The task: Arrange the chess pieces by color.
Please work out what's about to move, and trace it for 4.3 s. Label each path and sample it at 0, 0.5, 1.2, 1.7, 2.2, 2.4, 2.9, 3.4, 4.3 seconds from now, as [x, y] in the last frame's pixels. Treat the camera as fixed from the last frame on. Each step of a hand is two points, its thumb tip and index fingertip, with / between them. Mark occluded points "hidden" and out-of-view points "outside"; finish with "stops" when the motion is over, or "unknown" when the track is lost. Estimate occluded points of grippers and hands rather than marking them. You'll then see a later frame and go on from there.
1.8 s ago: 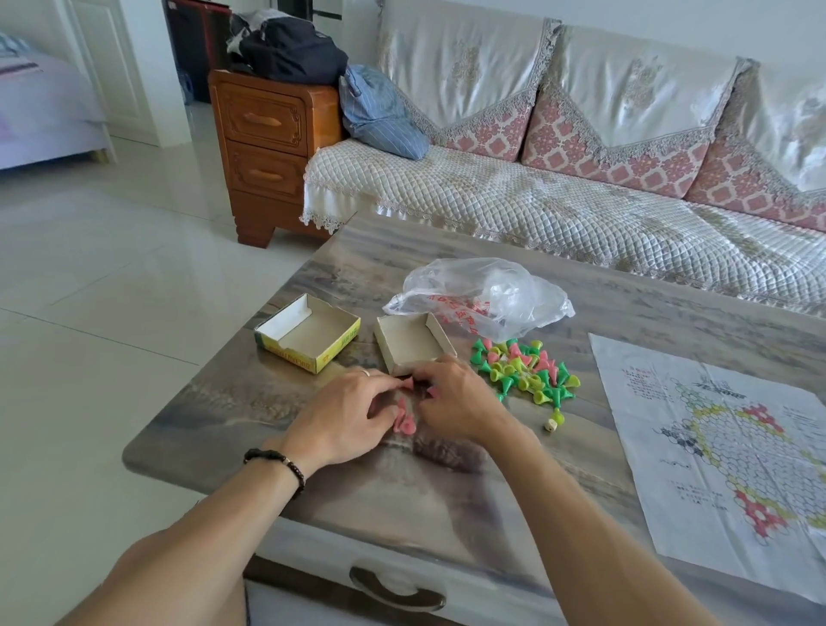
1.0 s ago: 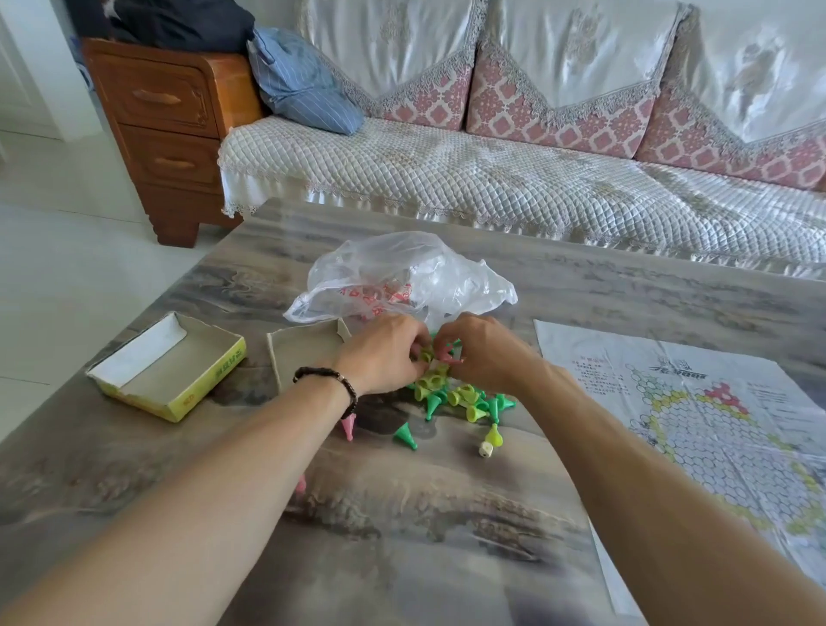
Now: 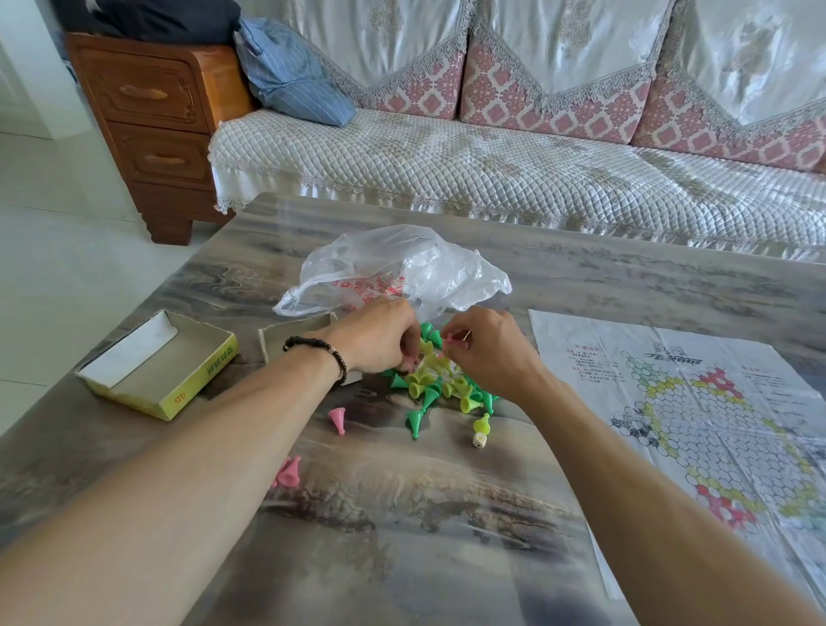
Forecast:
pink cone game pieces: [287, 474] [287, 474] [287, 474] [272, 460] [289, 461] hidden hidden hidden hidden
left hand: [409, 362]/[414, 360] [408, 364]/[432, 360] [327, 391]/[339, 385] [252, 469]/[270, 449] [306, 455]/[318, 442] [320, 439]/[325, 431] [443, 350]/[459, 331] [448, 347]/[464, 347] [467, 338]/[475, 340]
right hand: [455, 340]/[445, 337] [455, 352]/[449, 349] [376, 397]/[366, 393] [295, 442]/[281, 426] [358, 431]/[341, 385] [381, 403]/[367, 370] [480, 365]/[478, 338] [474, 359]/[470, 353] [492, 362]/[489, 358]

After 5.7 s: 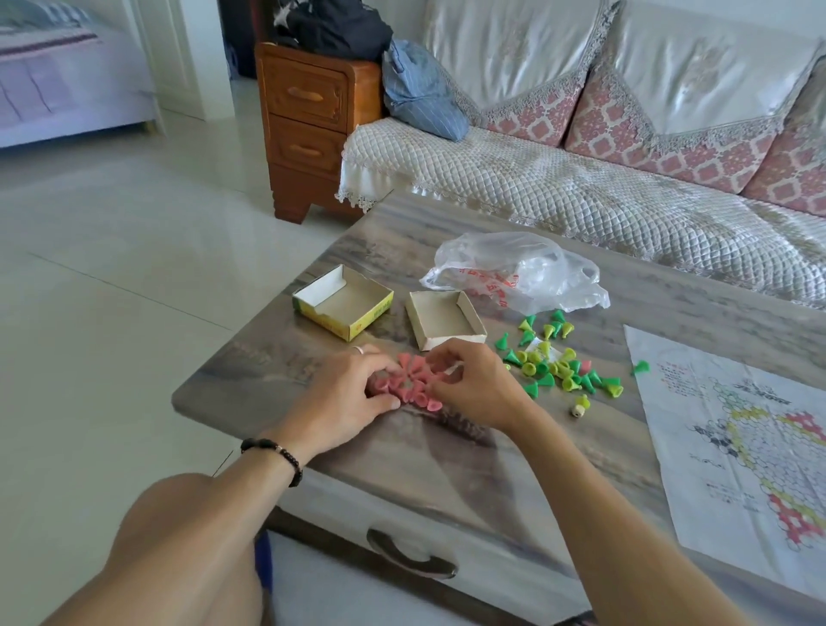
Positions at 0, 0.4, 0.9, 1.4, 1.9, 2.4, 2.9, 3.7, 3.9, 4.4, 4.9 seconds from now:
pink cone game pieces: [410, 382] [422, 386] [401, 373] [401, 373] [431, 381] [416, 382] [418, 384] [401, 371] stops
left hand: [402, 399]/[406, 374] [415, 394]/[417, 362] [553, 377]/[556, 352] [537, 386]/[548, 342] [466, 387]/[451, 359] [424, 424]/[406, 339] [441, 415]/[426, 334] [498, 356]/[533, 341] [504, 352]/[524, 343] [509, 357]/[528, 350] [511, 366]/[517, 363]
right hand: [433, 386]/[425, 365] [472, 373]/[460, 357] [605, 364]/[597, 349] [583, 361]/[577, 363] [484, 375]/[480, 375] [444, 375]/[430, 361] [449, 369]/[439, 352] [572, 393]/[564, 370] [567, 389]/[557, 372] [568, 389]/[558, 378] [573, 389]/[565, 379]

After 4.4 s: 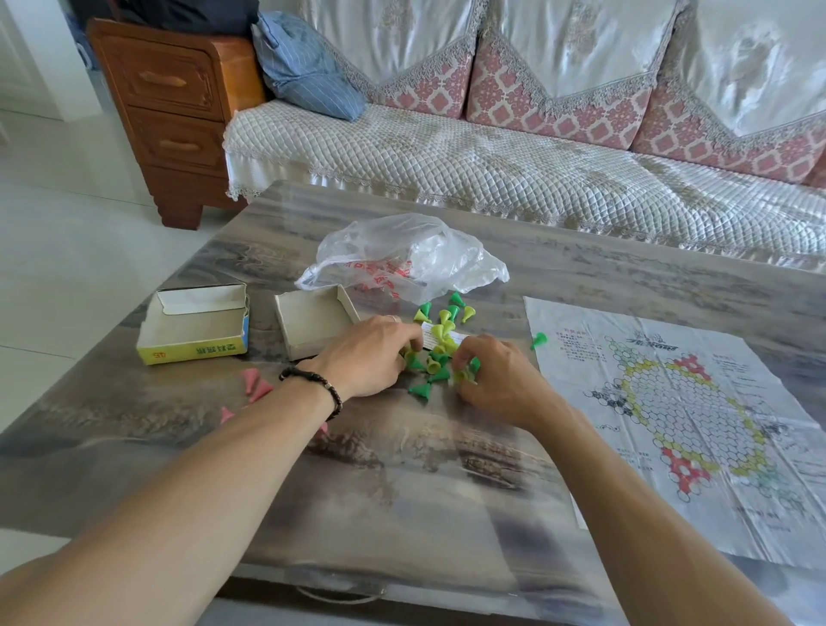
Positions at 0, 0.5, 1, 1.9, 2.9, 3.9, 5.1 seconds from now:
yellow-green cone game pieces: [439, 354] [442, 354] [463, 445] [468, 456] [468, 448] [482, 455] [482, 455]
left hand: [400, 355]/[420, 344] [402, 365]/[408, 361] [444, 447]/[456, 444] [437, 362]/[451, 337] [443, 426]/[455, 406] [440, 335]/[452, 314] [426, 311]/[430, 310]
right hand: [465, 379]/[453, 369] [467, 379]/[457, 370] [485, 454]/[482, 446] [490, 387]/[478, 380] [516, 424]/[502, 424] [512, 366]/[504, 352] [459, 324]/[451, 318]

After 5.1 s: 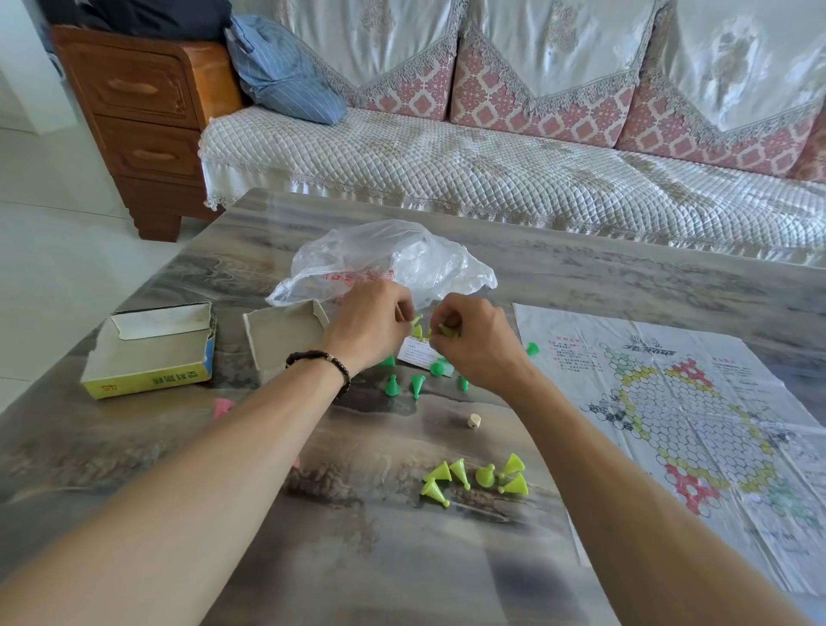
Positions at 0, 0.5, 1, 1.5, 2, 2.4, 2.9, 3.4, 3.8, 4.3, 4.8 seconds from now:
left hand: [407, 325]/[411, 324] [467, 450]/[473, 439] [464, 444]/[479, 442] [433, 372]/[439, 369] [422, 324]/[447, 303] [425, 331]/[432, 321] [417, 330]/[423, 321] [430, 325]/[434, 314] [473, 435]/[483, 418] [460, 434]/[481, 436] [418, 396]/[415, 369]
right hand: [443, 339]/[434, 332] [520, 432]/[518, 425] [530, 442]/[494, 443] [495, 376]/[473, 377] [468, 335]/[447, 319] [468, 333]/[449, 326] [435, 340]/[424, 332] [447, 330]/[444, 334] [522, 426]/[514, 424] [522, 471]/[495, 448] [506, 407]/[494, 392]

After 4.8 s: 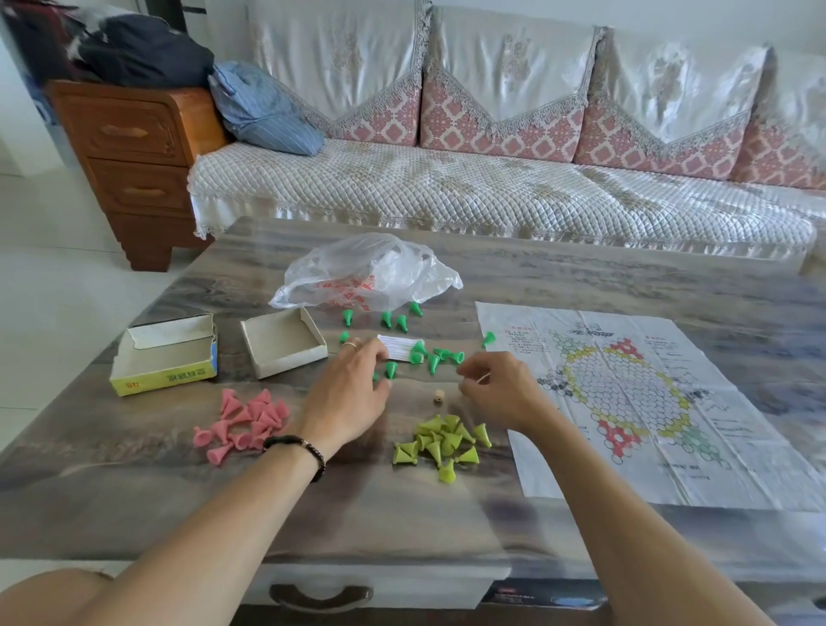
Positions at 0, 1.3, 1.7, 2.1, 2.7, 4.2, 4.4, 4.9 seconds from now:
green cone game pieces: [407, 345] [412, 342] [416, 343] [409, 341] [420, 349] [390, 338] stops
left hand: [391, 376]/[387, 354] [399, 347]/[385, 320] [412, 350]/[370, 310] [400, 347]/[373, 303] [417, 361]/[390, 304] [391, 355]/[373, 312] [343, 377]/[327, 334] [242, 472]/[210, 368]
right hand: [464, 381]/[455, 371] [438, 325]/[428, 322] [419, 306]/[409, 316] [420, 303]/[392, 302] [448, 300]/[426, 304] [426, 337]/[411, 332] [378, 369]/[366, 358] [241, 453]/[264, 374]

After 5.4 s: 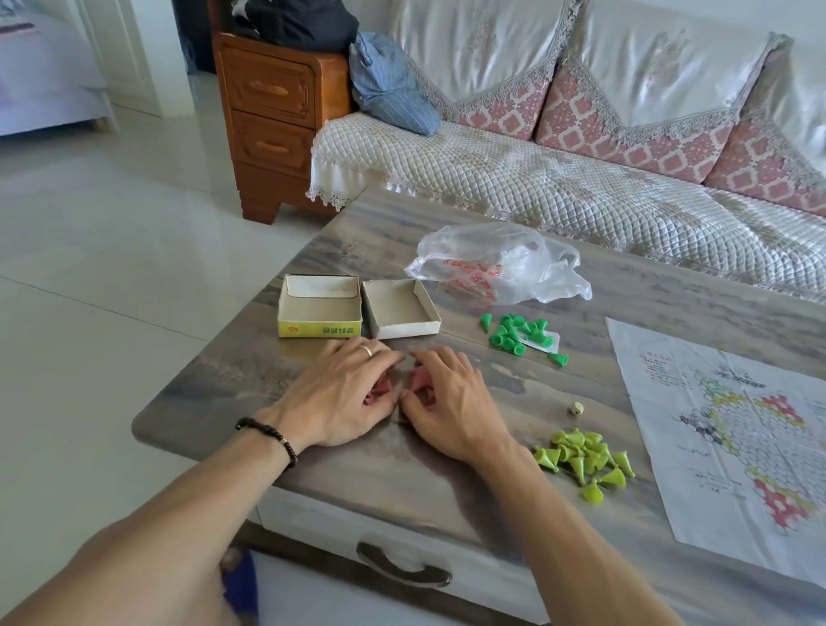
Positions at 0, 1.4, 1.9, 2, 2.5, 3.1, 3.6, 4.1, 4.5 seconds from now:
pink cone game pieces: [398, 385] hidden hidden hidden hidden hidden [788, 503] [807, 510] [805, 514]
left hand: [399, 389]/[404, 356] [391, 337]/[373, 349] [421, 324]/[406, 342] [428, 320]/[411, 340] [554, 323]/[538, 349] [770, 452]/[752, 469] [776, 422]/[782, 447] [793, 486]/[817, 474] [773, 466]/[780, 442]
right hand: [407, 392]/[407, 357] [430, 328]/[452, 359] [458, 341]/[474, 362] [466, 338]/[481, 360] [593, 336]/[614, 368] [810, 459]/[822, 503] outside/[789, 459] outside/[781, 480] outside/[807, 484]

